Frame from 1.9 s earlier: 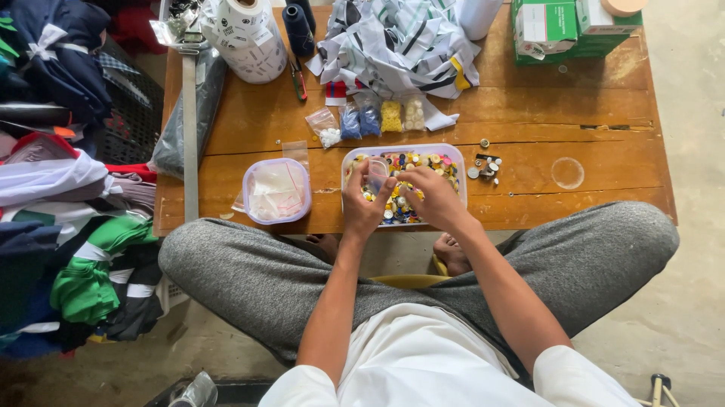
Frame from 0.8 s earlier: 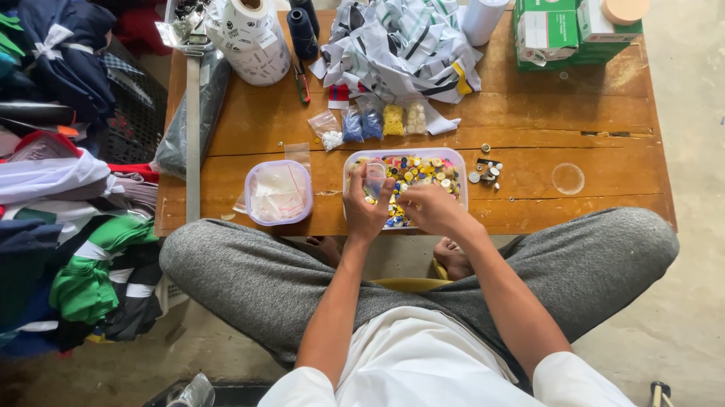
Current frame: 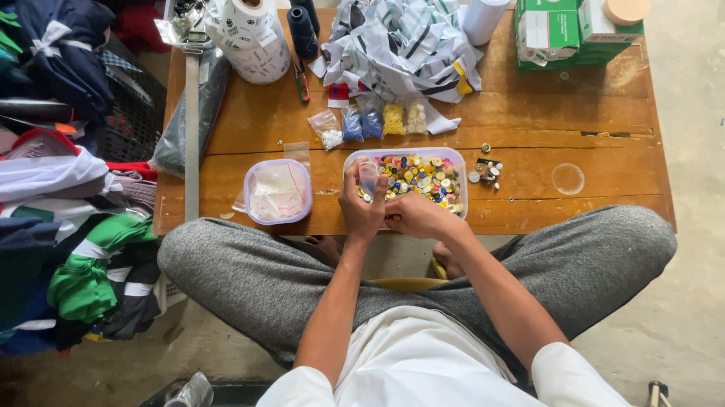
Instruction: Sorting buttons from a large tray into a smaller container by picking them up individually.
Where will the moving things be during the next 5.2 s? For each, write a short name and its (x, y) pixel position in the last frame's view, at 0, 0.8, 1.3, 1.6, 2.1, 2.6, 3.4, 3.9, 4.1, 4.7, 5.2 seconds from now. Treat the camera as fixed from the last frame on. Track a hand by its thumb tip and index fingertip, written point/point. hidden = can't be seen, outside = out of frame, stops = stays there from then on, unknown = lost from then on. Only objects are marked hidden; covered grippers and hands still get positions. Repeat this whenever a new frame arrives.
small clear zip bag of blue buttons: (367, 179) (371, 179) (393, 189) (398, 191) (395, 188) (391, 188) (397, 192) (397, 194) (397, 192) (411, 184) (412, 184)
left hand: (385, 176)/(364, 158) (389, 177)/(369, 160) (414, 193)/(396, 169) (419, 198)/(405, 174) (415, 194)/(398, 176) (410, 189)/(394, 175) (419, 199)/(402, 178) (419, 198)/(404, 182) (423, 201)/(404, 176) (416, 202)/(411, 184) (415, 201)/(412, 186)
right hand: (388, 224)/(381, 224) (408, 198)/(403, 192) (413, 180)/(410, 172) (413, 181)/(409, 174) (422, 178)/(419, 169) (420, 196)/(415, 188) (425, 180)/(425, 170) (409, 195)/(407, 182) (409, 194)/(407, 188) (427, 178)/(422, 169) (428, 180)/(423, 172)

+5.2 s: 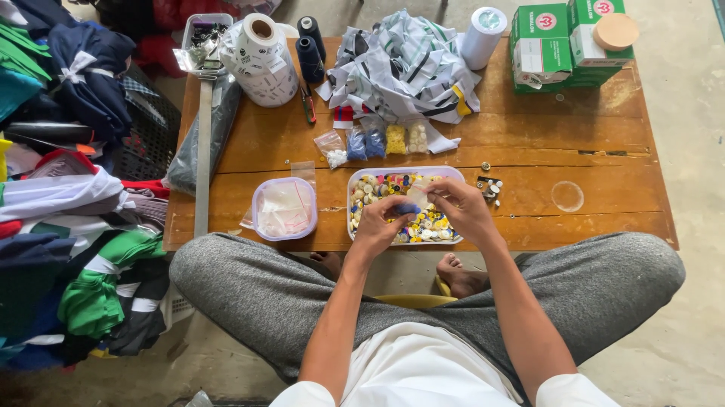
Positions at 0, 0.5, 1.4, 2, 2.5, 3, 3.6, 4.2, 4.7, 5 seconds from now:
small clear zip bag of blue buttons: (413, 200) (411, 200) (398, 204) (382, 198) (381, 196) (383, 196) (384, 197) (390, 199) (405, 206) (396, 202)
left hand: (416, 217)/(414, 203) (419, 216)/(414, 204) (418, 213)/(402, 184) (389, 197)/(383, 181) (390, 196)/(383, 179) (394, 197)/(385, 178) (397, 197)/(387, 179) (404, 198)/(395, 181) (423, 210)/(414, 187) (412, 203)/(404, 184)
right hand: (429, 197)/(424, 189) (427, 196)/(423, 188) (416, 207)/(406, 199) (434, 190)/(428, 183) (421, 201)/(419, 193) (419, 202)/(418, 193) (420, 208)/(421, 201) (418, 191)/(417, 182) (418, 196)/(416, 187) (428, 186)/(421, 179)

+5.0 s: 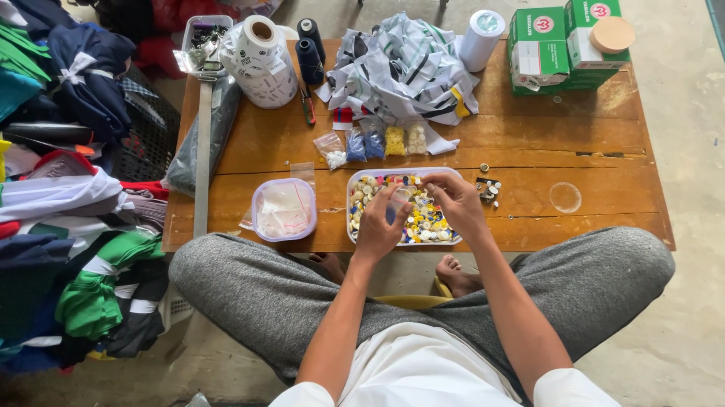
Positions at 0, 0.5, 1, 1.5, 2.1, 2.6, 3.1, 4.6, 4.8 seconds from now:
small clear zip bag of blue buttons: (397, 203) (369, 197) (369, 199) (370, 198) (377, 198) (387, 199) stops
left hand: (412, 204)/(404, 185) (381, 195)/(365, 177) (380, 194)/(368, 177) (381, 195)/(370, 178) (389, 196)/(376, 177) (402, 198)/(389, 178) stops
right hand: (428, 187)/(421, 180) (390, 219)/(388, 208) (415, 195)/(406, 187) (429, 204)/(415, 177) (413, 212)/(404, 193) (424, 204)/(414, 197) (422, 199)/(418, 191) (421, 224)/(419, 199) (417, 218)/(410, 203)

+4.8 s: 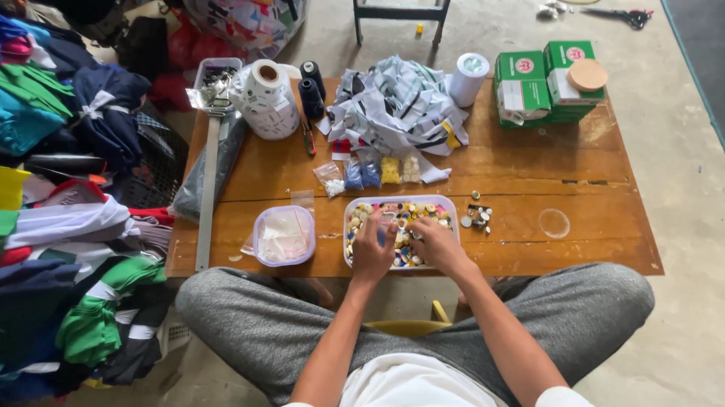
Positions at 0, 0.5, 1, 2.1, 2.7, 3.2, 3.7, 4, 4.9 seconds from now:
small clear zip bag of blue buttons: (385, 227) (383, 229) (382, 228) (387, 229) (398, 231) (401, 235) (392, 231) stops
left hand: (396, 224)/(387, 209) (391, 224)/(384, 212) (390, 224)/(383, 211) (402, 229)/(390, 212) (412, 237)/(400, 219) (413, 239)/(406, 221) (408, 234)/(392, 211) stops
right hand: (412, 245)/(405, 229) (427, 219)/(415, 212) (419, 222)/(412, 212) (407, 232)/(400, 225) (420, 224)/(424, 214) (419, 224)/(414, 216) (418, 239)/(410, 230) (425, 225)/(418, 214) (419, 235)/(411, 222)

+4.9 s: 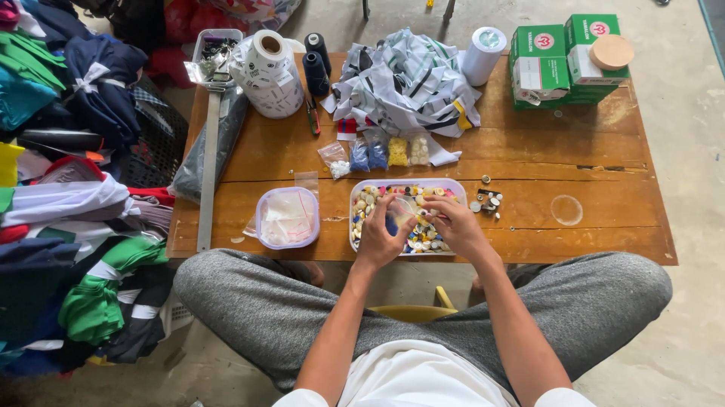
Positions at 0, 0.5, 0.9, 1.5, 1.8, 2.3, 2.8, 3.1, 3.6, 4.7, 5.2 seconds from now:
small clear zip bag of blue buttons: (399, 215) (408, 219) (410, 223) (395, 214) (386, 211) (383, 210) (389, 210) (390, 211) (378, 209) stops
left hand: (417, 220)/(399, 196) (421, 221)/(413, 208) (430, 233)/(418, 211) (413, 215)/(401, 203) (405, 211)/(383, 196) (401, 208)/(381, 193) (406, 211)/(389, 196) (407, 210)/(390, 196) (392, 205)/(380, 196) stops
right hand: (428, 219)/(420, 205) (433, 211)/(422, 205) (427, 212)/(416, 203) (424, 214)/(417, 206) (392, 231)/(386, 215) (420, 225)/(411, 220) (428, 209)/(420, 202) (431, 209)/(421, 199) (410, 216)/(401, 207) (432, 198)/(424, 193) (431, 206)/(422, 197)

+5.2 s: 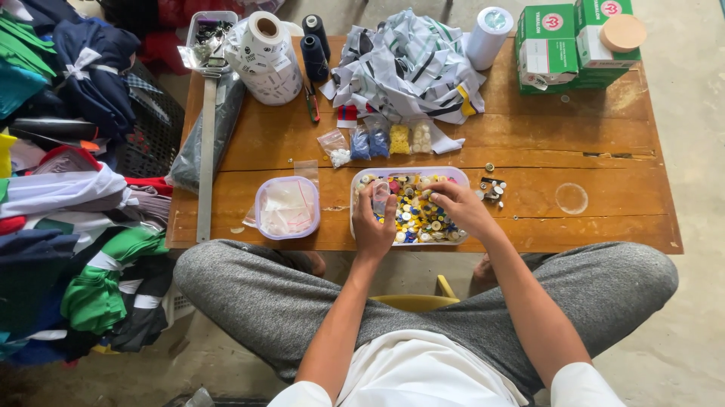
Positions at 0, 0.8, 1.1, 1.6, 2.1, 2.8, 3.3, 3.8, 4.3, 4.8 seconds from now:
small clear zip bag of blue buttons: (381, 199) (391, 203) (404, 208) (410, 212) (407, 210) (413, 208) (402, 210) (394, 205) stops
left hand: (394, 196)/(381, 185) (409, 202)/(392, 187) (422, 212)/(410, 195) (428, 218)/(419, 199) (424, 216)/(414, 194) (426, 222)/(420, 199) (423, 215)/(411, 194) (413, 204)/(398, 194) (413, 203)/(399, 193) (404, 199)/(399, 192)
right hand: (433, 196)/(424, 186) (432, 201)/(425, 194) (430, 199)/(429, 189) (422, 206)/(420, 198) (418, 210)/(419, 205) (426, 202)/(422, 198) (418, 212)/(410, 202) (414, 218)/(408, 201) (431, 194)/(418, 186) (435, 207)/(417, 185)

